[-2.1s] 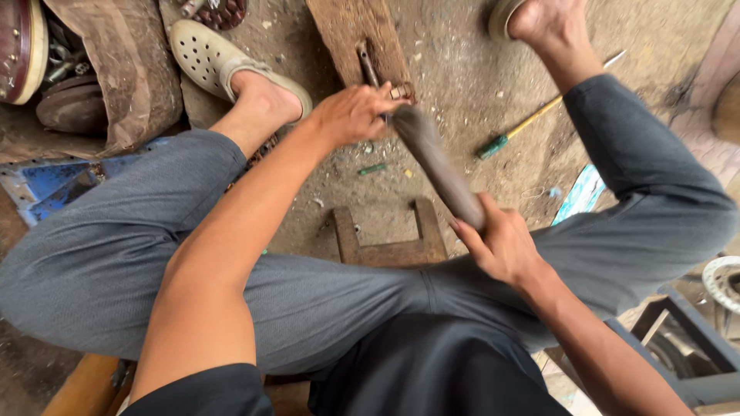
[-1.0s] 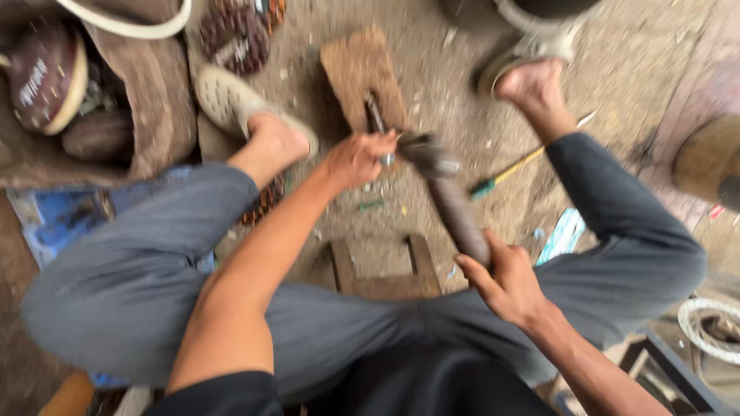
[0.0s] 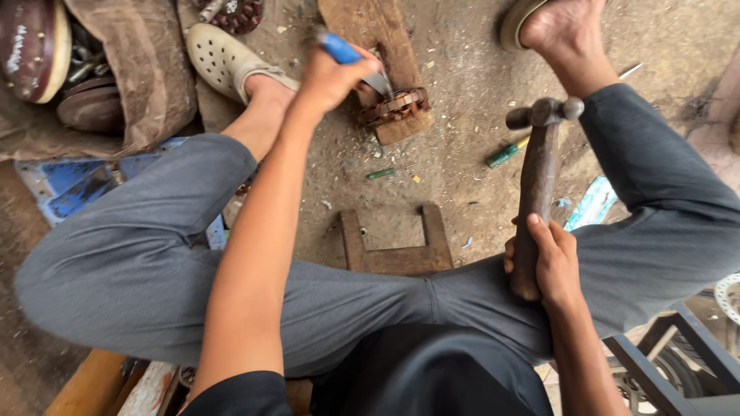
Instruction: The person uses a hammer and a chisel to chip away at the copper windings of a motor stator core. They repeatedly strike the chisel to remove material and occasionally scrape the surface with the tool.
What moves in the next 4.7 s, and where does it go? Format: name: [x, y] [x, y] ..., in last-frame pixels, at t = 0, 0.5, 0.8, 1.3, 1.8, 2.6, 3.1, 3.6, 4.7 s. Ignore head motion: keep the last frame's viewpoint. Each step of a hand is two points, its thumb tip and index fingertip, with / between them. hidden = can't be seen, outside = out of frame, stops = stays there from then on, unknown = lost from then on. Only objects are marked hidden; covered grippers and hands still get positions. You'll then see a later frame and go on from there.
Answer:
ball-peen hammer with wooden handle: [536, 185] [530, 175] [533, 177] [515, 182] [501, 139] [450, 118] [443, 114] stops
blue-handled chisel blade: [353, 60] [388, 96] [405, 106] [374, 77] [333, 59] [442, 172] [452, 133] [449, 130] [430, 135]
left hand: [373, 62]/[374, 59] [404, 98]/[402, 97] [410, 97]/[409, 69] [396, 62]/[397, 65] [352, 54]/[359, 52] [440, 184]/[435, 181] [395, 123]/[401, 122] [393, 123]/[399, 129] [391, 117]/[403, 134]
right hand: [532, 216]/[515, 225] [527, 209]/[512, 220] [529, 213]/[512, 222] [518, 221]/[506, 229] [500, 170]/[502, 180] [437, 181]/[429, 158] [458, 138]/[459, 128] [456, 138]/[457, 128] [432, 140]/[427, 127]

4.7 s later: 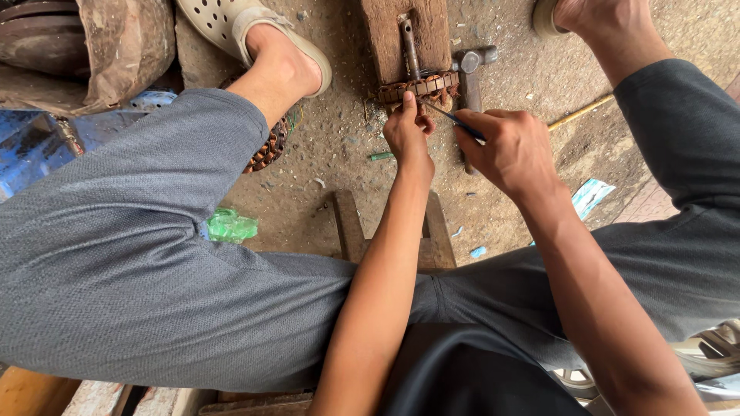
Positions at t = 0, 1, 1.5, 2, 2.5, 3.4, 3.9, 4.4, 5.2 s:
blue-handled chisel blade: [460, 124] [444, 115] [472, 142] [472, 132] [456, 122] [455, 115] [457, 122] [456, 112] [446, 85]
motor stator with copper windings and shaft: [417, 87] [419, 84] [419, 84] [418, 83] [420, 84] [421, 81] [426, 78] [423, 78] [431, 73]
left hand: [407, 92]/[417, 113] [415, 95]/[424, 102] [414, 104]/[417, 106] [408, 96]/[416, 104] [413, 95]/[420, 110] [415, 93]/[421, 105] [396, 103]/[390, 71] [393, 94]/[392, 67] [410, 90]/[407, 68]
right hand: [462, 130]/[458, 114] [444, 115]/[451, 129] [478, 150]/[479, 141] [477, 138]/[477, 129] [458, 125]/[454, 116] [466, 112]/[463, 109] [465, 143]/[462, 127] [460, 111]/[451, 103] [457, 59]/[451, 50]

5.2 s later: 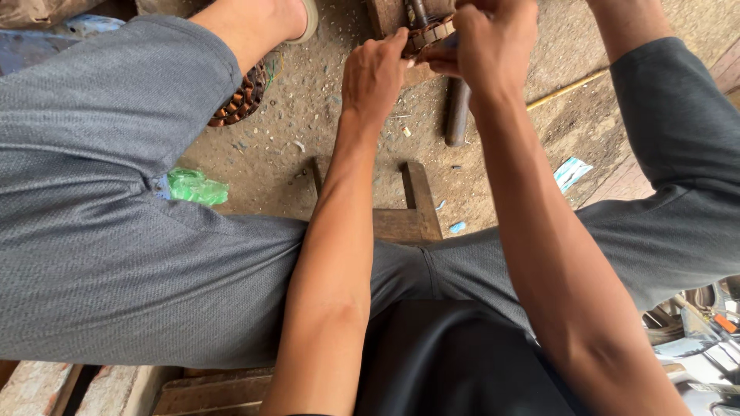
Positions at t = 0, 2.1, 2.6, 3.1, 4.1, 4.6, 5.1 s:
blue-handled chisel blade: [445, 44] [445, 76] [434, 74] [432, 74] hidden hidden hidden
motor stator with copper windings and shaft: [425, 35] hidden hidden [409, 51] hidden hidden hidden
right hand: [459, 15]/[453, 5] [454, 110]/[445, 87] [449, 113]/[432, 88] [452, 115]/[434, 92] [471, 56]/[457, 60] unknown

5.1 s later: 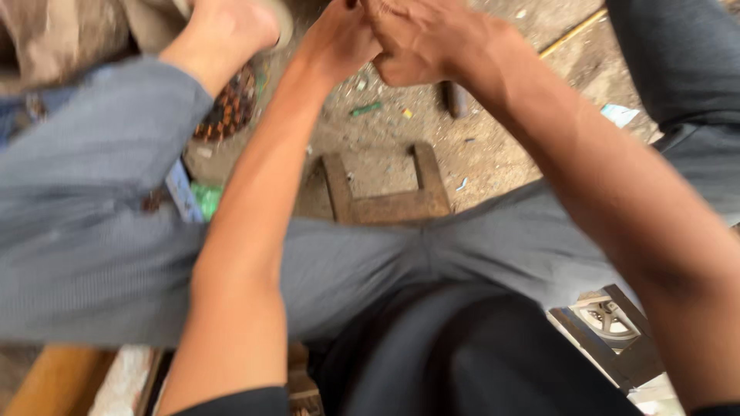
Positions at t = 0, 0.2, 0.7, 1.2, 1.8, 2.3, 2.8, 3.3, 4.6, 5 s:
ball-peen hammer with wooden handle: [457, 98] [457, 98] [471, 6] [445, 71] [452, 63] [448, 36] [516, 10] [556, 111] [579, 118] [602, 127]
blue-handled chisel blade: hidden [375, 37] [383, 63] hidden hidden [394, 37] [398, 20] hidden [353, 19] [380, 22]
right hand: [393, 45]/[388, 28] outside [452, 53]/[476, 54] [481, 136]/[500, 91] [481, 132]/[511, 81] [485, 118]/[514, 68] [528, 125]/[555, 94] [528, 156]/[530, 160] [550, 125]/[537, 134] [560, 125]/[544, 134]

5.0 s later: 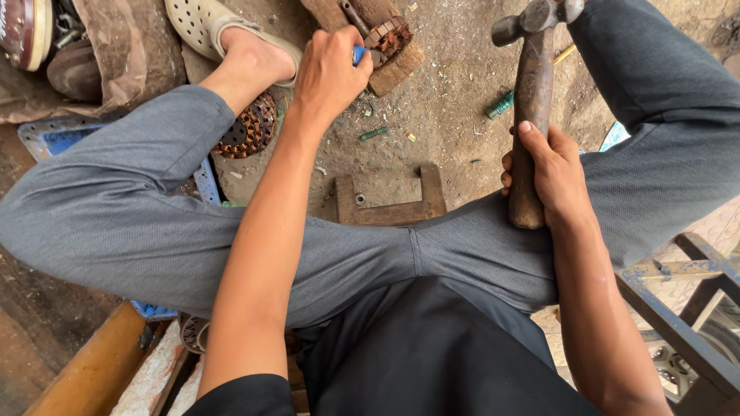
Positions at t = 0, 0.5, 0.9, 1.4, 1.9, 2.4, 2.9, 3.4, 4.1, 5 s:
ball-peen hammer with wooden handle: [532, 104] [528, 111] [526, 112] [447, 110] [442, 87] [437, 99] [442, 82] [449, 68] [428, 70] [631, 160]
blue-handled chisel blade: [363, 54] [367, 75] [376, 83] [387, 65] hidden hidden hidden [390, 61] hidden [301, 26]
left hand: [366, 51]/[357, 47] [376, 66]/[370, 66] [375, 65]/[376, 32] [398, 57]/[369, 20] [400, 56]/[371, 24] [399, 46]/[375, 12] [393, 46]/[376, 11] [387, 52]/[378, 20] [396, 42]/[376, 11] [314, 2]/[327, 12]
right hand: [525, 122]/[517, 135] [521, 127]/[510, 139] [516, 134]/[510, 144] [476, 152]/[492, 119] [474, 140]/[489, 98] [468, 142]/[488, 111] [466, 132]/[485, 94] [464, 122]/[485, 83] [459, 122]/[478, 81] [593, 194]/[581, 189]

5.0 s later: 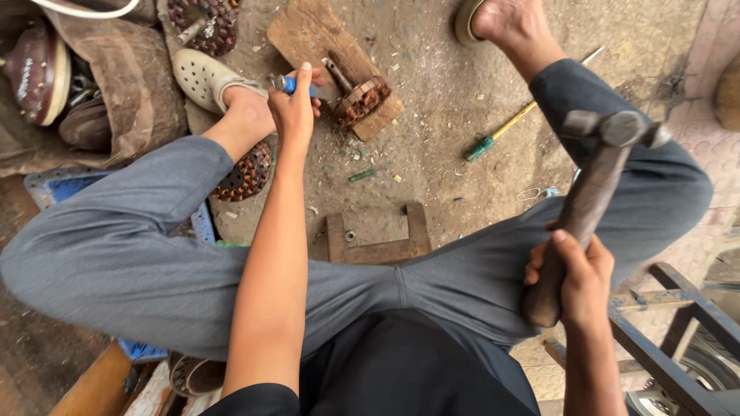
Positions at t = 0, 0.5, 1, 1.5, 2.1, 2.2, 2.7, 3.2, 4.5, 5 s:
ball-peen hammer with wooden handle: [587, 206] [566, 204] [568, 203] [564, 200] [440, 153] [414, 148] [392, 138] [423, 119] [466, 144] [459, 140]
blue-handled chisel blade: [296, 86] [323, 105] [344, 111] [347, 112] [346, 120] [352, 123] [357, 116] [362, 108] [335, 136] [342, 183]
left hand: [307, 67]/[319, 73] [333, 104]/[327, 86] [353, 118]/[354, 107] [353, 118]/[356, 108] [357, 114]/[349, 92] [365, 110]/[351, 88] [373, 112]/[359, 88] [372, 108]/[362, 77] [344, 132]/[337, 131] [337, 143]/[337, 155]
right hand: [558, 236]/[548, 230] [544, 230]/[534, 226] [547, 231]/[536, 230] [545, 229]/[536, 231] [456, 208]/[470, 188] [439, 198]/[451, 165] [423, 178]/[439, 152] [441, 167]/[463, 140] [455, 159]/[460, 167] [451, 157]/[467, 150]

